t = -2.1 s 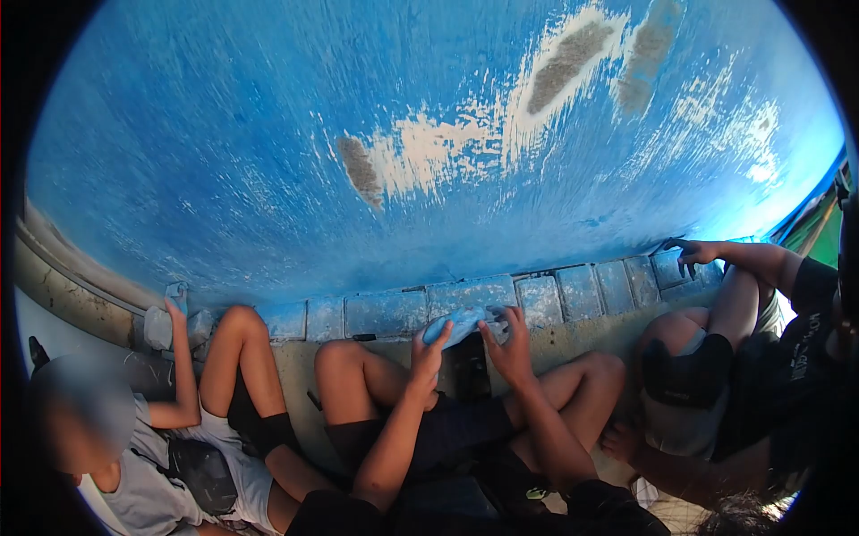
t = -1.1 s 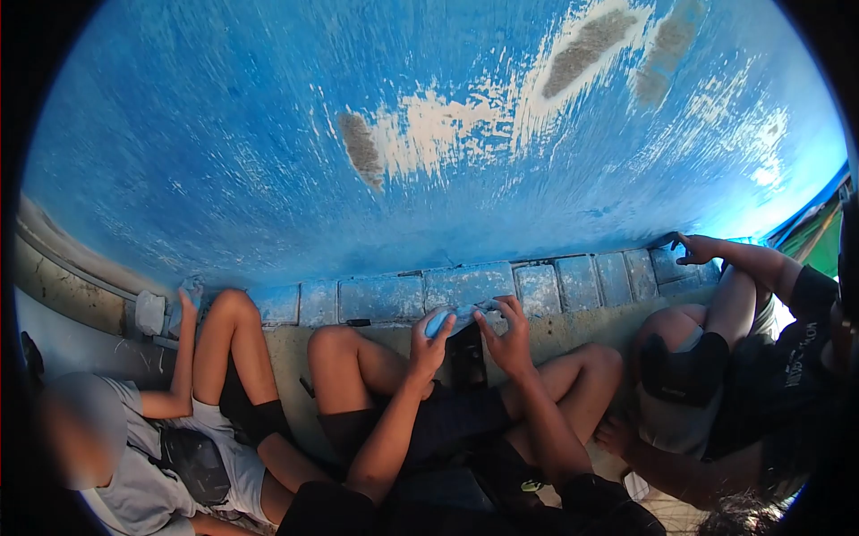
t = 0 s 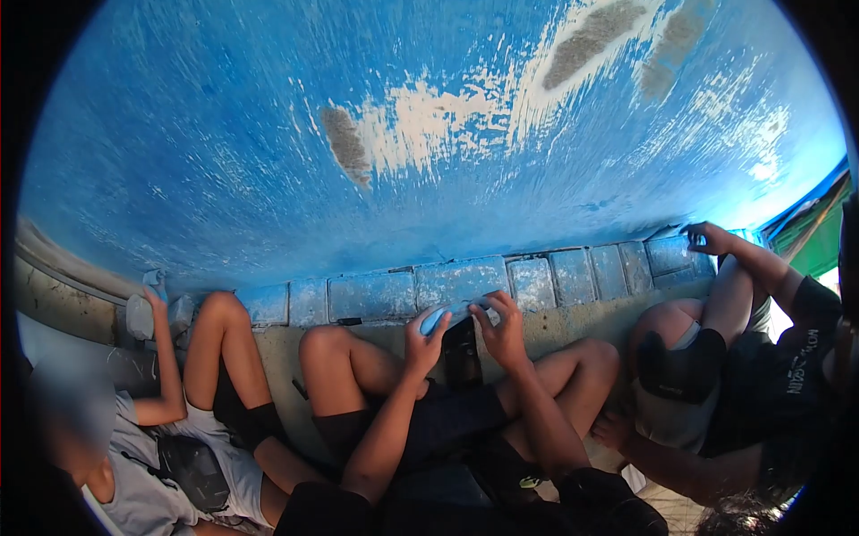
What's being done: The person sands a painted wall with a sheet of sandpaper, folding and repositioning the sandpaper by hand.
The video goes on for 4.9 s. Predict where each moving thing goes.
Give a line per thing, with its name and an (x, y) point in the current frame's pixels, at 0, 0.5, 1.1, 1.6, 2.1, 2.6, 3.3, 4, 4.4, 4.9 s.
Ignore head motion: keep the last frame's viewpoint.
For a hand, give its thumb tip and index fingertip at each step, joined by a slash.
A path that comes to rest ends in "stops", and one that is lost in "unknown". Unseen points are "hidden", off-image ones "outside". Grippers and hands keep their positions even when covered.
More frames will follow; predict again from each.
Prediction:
blue-dusted sandpaper sheet: (446, 316) (402, 306) (399, 312) (342, 169) (381, 113) (383, 146) (386, 143) (384, 149) stops
white cigarette: (489, 312) (470, 314) (495, 323) (497, 302) (492, 308) (482, 309) (479, 309) (478, 311) (477, 314) (474, 318)
left hand: (449, 313)/(445, 309) (390, 304)/(393, 303) (385, 309)/(389, 309) (370, 219)/(356, 180) (404, 143)/(402, 100) (425, 172)/(393, 133) (437, 177)/(394, 135) (441, 186)/(395, 147) (452, 193)/(396, 150) (469, 194)/(401, 152)
right hand: (477, 306)/(481, 301) (465, 318)/(473, 305) (488, 328)/(509, 306) (480, 321)/(500, 304) (477, 317)/(494, 304) (472, 318)/(487, 306) (469, 317)/(488, 306) (470, 319)/(490, 304) (469, 322)/(489, 305) (464, 327)/(478, 310)

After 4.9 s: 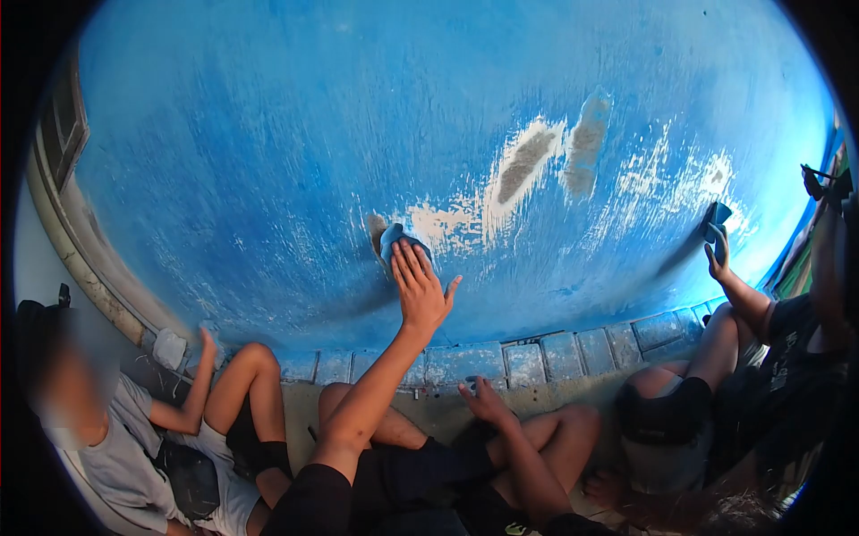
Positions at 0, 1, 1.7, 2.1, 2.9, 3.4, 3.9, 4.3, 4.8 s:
blue-dusted sandpaper sheet: (404, 247) hidden (404, 249) (380, 193) (384, 202) (398, 256) (392, 227) stops

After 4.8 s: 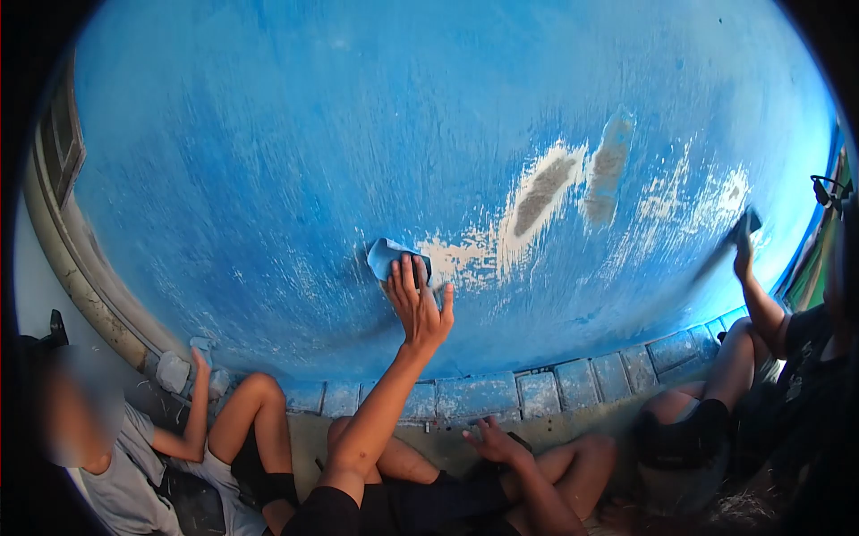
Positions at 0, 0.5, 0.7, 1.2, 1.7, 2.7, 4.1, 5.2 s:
blue-dusted sandpaper sheet: (396, 261) (397, 260) (397, 260) (407, 275) (399, 239) (422, 281) (421, 278) (423, 296)
left hand: (450, 285)/(415, 257) (434, 271)/(407, 251) (429, 280)/(407, 256) (426, 298)/(421, 272) (420, 275)/(419, 245) (434, 314)/(435, 286) (435, 307)/(437, 280) (435, 321)/(439, 301)
right hand: (464, 435)/(473, 420) (465, 435)/(476, 422) (465, 435)/(476, 421) (464, 437)/(474, 425) (457, 439)/(465, 428) (430, 429)/(436, 423) (471, 385)/(477, 376) (500, 501)/(490, 488)

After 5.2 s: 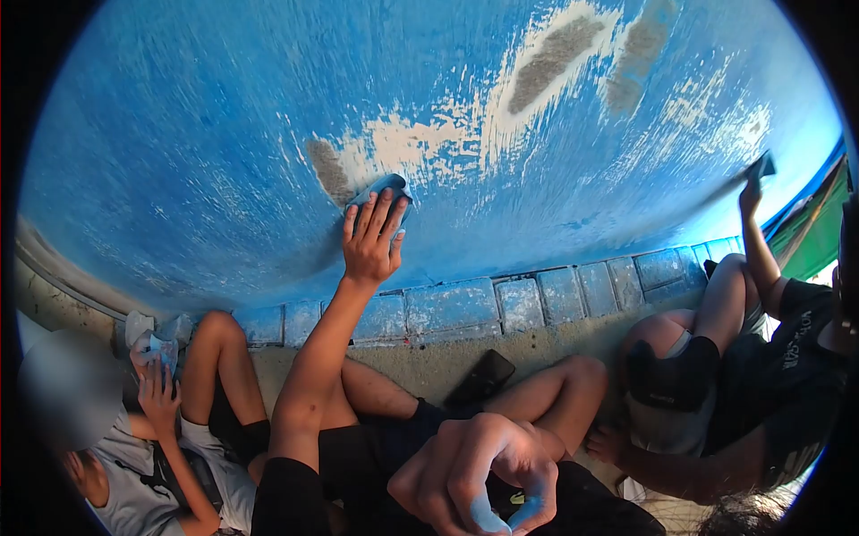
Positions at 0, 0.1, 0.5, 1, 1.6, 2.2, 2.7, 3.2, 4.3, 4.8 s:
blue-dusted sandpaper sheet: (381, 196) (382, 195) (383, 198) (385, 199) (382, 183) (390, 183) (407, 155) (394, 151) (383, 158) (363, 127)
white cigarette: hidden hidden hidden (463, 315) (452, 330) (449, 338) (448, 340) outside (388, 343) (432, 318)
left hand: (398, 228)/(402, 201) (398, 227)/(404, 201) (399, 229)/(402, 202) (399, 229)/(403, 201) (393, 218)/(403, 189) (415, 216)/(416, 183) (420, 199)/(429, 164) (409, 194)/(408, 160) (394, 206)/(396, 168) (372, 173)/(375, 130)
right hand: outside/(505, 526) (514, 530)/(500, 516) (498, 486)/(483, 467) (471, 313)/(469, 314) (470, 333)/(466, 324) (434, 345)/(440, 343) (433, 342)/(444, 336) outside (387, 351)/(383, 346) (437, 332)/(433, 319)

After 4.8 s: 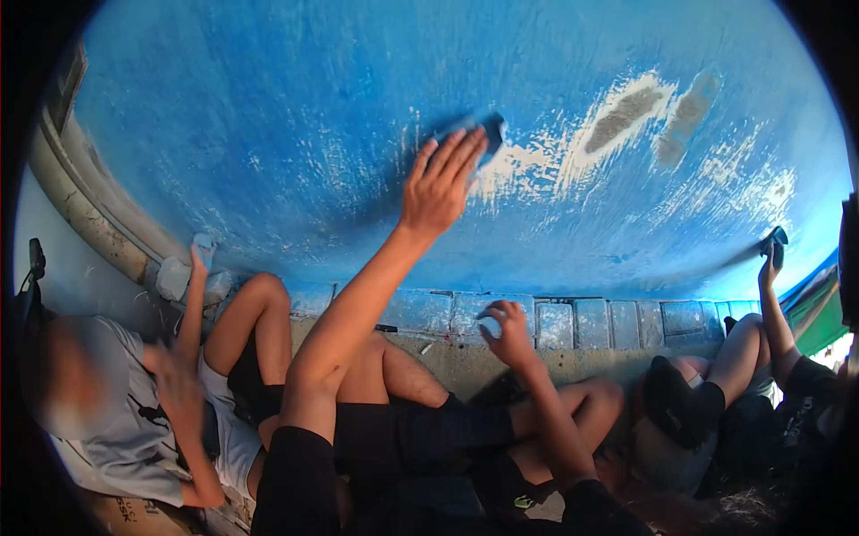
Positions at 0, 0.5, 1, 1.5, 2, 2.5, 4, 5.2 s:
blue-dusted sandpaper sheet: (474, 138) (486, 190) (499, 266) (485, 331) (490, 303) (518, 207) (515, 199) (470, 332)
white cigarette: (483, 315) (530, 320) (530, 326) (505, 324) (480, 322) (454, 319) (475, 355) hidden
left hand: (473, 176)/(485, 142) (492, 218)/(498, 192) (498, 292)/(507, 269) (464, 320)/(468, 326) (448, 299)/(463, 295) (447, 297)/(460, 307) (486, 359)/(474, 365) (448, 309)/(458, 315)
right hand: (485, 328)/(484, 316) (526, 322)/(528, 317) (521, 327)/(522, 321) (493, 335)/(502, 325) (489, 318)/(495, 311) (499, 223)/(511, 196) (496, 219)/(504, 191) (479, 332)/(488, 323)

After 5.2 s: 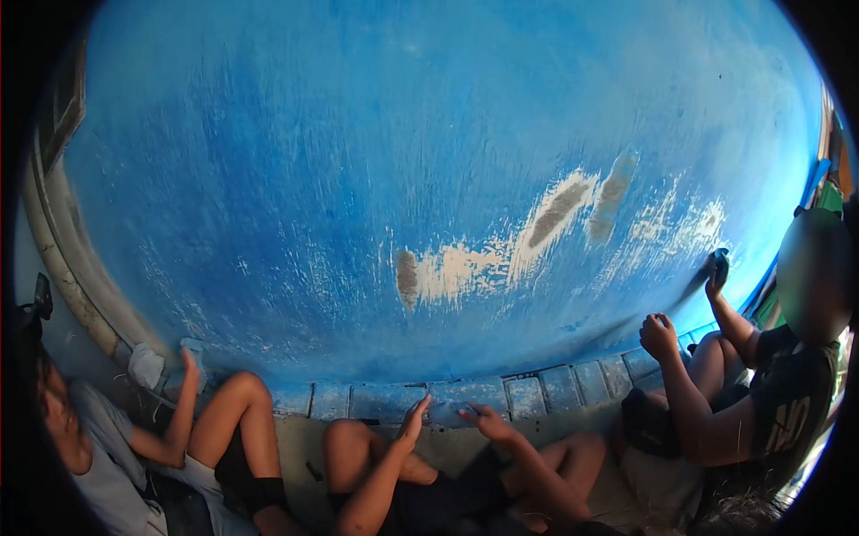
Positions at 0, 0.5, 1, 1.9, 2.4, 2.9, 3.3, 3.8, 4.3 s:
blue-dusted sandpaper sheet: (450, 414) (456, 419) (451, 404) (444, 401) (451, 397) (439, 403) stops
left hand: (426, 397)/(435, 401) (439, 403)/(448, 407) (431, 395)/(438, 400) (438, 396)/(438, 398) (444, 399)/(435, 386) (450, 403)/(446, 397) (448, 400)/(444, 396) (452, 404)/(447, 400) (454, 406)/(448, 402)
right hand: (459, 411)/(465, 404) (471, 409)/(462, 407) (473, 401)/(467, 404) (464, 405)/(465, 394) (472, 401)/(479, 398) (459, 406)/(466, 407) stops

